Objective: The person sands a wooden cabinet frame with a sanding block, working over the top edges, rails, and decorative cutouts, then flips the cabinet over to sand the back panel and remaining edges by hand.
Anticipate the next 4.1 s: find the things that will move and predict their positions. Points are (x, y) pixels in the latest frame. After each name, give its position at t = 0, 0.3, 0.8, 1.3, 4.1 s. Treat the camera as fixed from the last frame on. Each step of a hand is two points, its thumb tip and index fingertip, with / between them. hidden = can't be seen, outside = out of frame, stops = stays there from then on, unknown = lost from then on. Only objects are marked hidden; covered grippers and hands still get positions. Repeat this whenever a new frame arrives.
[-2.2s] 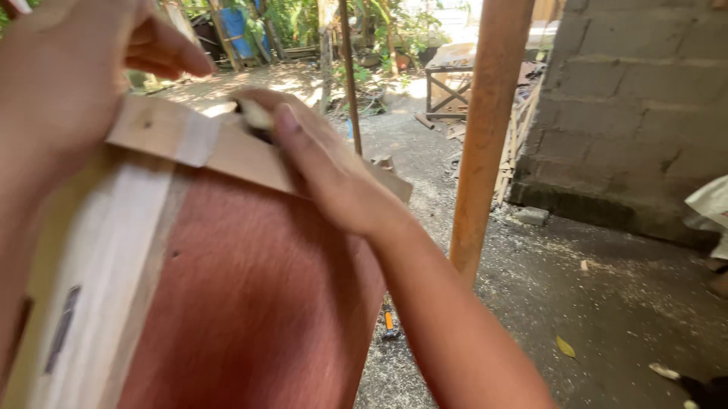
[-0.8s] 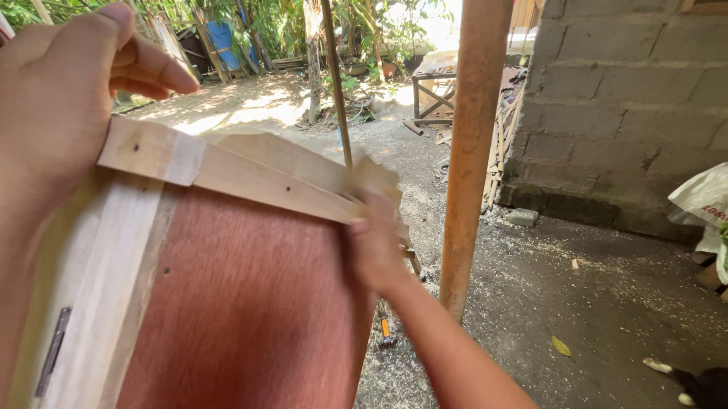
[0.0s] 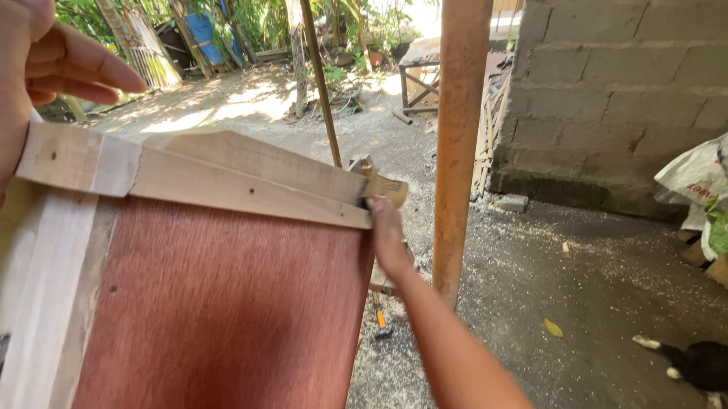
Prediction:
folded brown sandpaper: (386, 192) (330, 172) (401, 215) (376, 197) hidden
left hand: (35, 11)/(120, 82) outside/(133, 60) outside/(155, 33) (128, 3)/(162, 26) unknown
right hand: (373, 183)/(357, 199) (306, 202)/(305, 176) (382, 193)/(382, 203) (358, 171)/(348, 176) (282, 186)/(284, 153)

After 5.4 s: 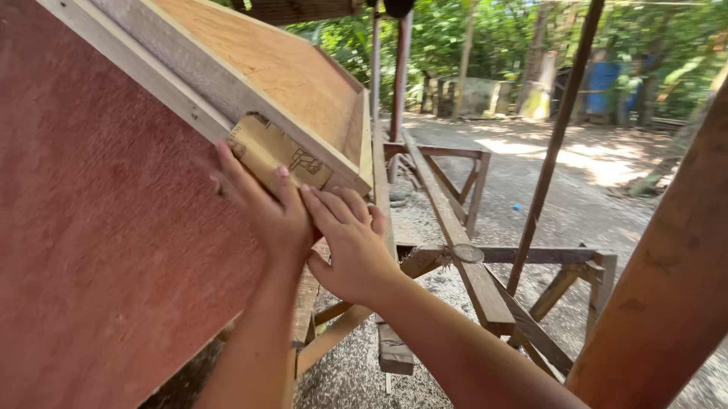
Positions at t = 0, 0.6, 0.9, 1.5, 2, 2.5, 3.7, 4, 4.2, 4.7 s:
folded brown sandpaper: (276, 157) (163, 110) (112, 74) (297, 221) (191, 144) (196, 152) (272, 217) (182, 147) (119, 87) (231, 183)
left hand: (286, 166)/(237, 146) (204, 124)/(162, 82) (68, 30)/outside (269, 198)/(256, 215) (163, 117)/(147, 139) (164, 126)/(153, 155) (249, 191)/(220, 202) (149, 112)/(134, 138) (77, 51)/(58, 81) (209, 163)/(192, 186)
right hand: (319, 257)/(312, 193) (321, 179)/(310, 155) (277, 165)/(274, 142) (288, 145)/(275, 149) (282, 142)/(273, 149) (283, 147)/(275, 153) (272, 150)/(269, 155) (274, 151)/(272, 157) (275, 153)/(275, 161) (265, 152)/(266, 152)

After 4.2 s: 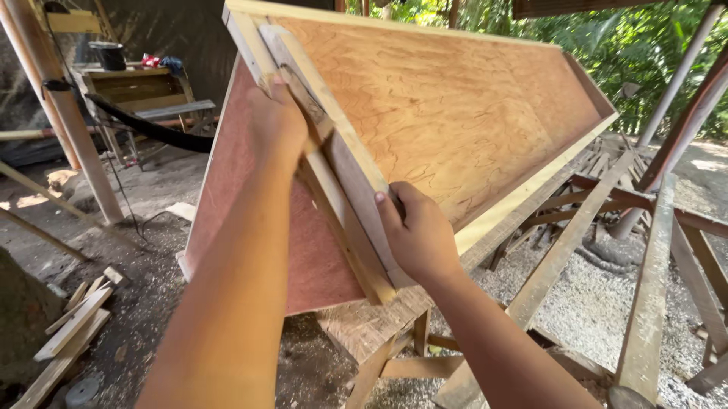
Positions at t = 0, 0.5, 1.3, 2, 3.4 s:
folded brown sandpaper: (305, 108) (352, 203) (360, 229) (297, 113) (274, 66)
left hand: (280, 83)/(274, 99) (336, 183)/(325, 195) (348, 200)/(341, 208) (285, 90)/(277, 105) (251, 29)/(248, 46)
right hand: (380, 195)/(387, 199) (376, 189)/(386, 186) (364, 155)/(366, 166) (360, 157)/(365, 173) (367, 152)/(368, 177)

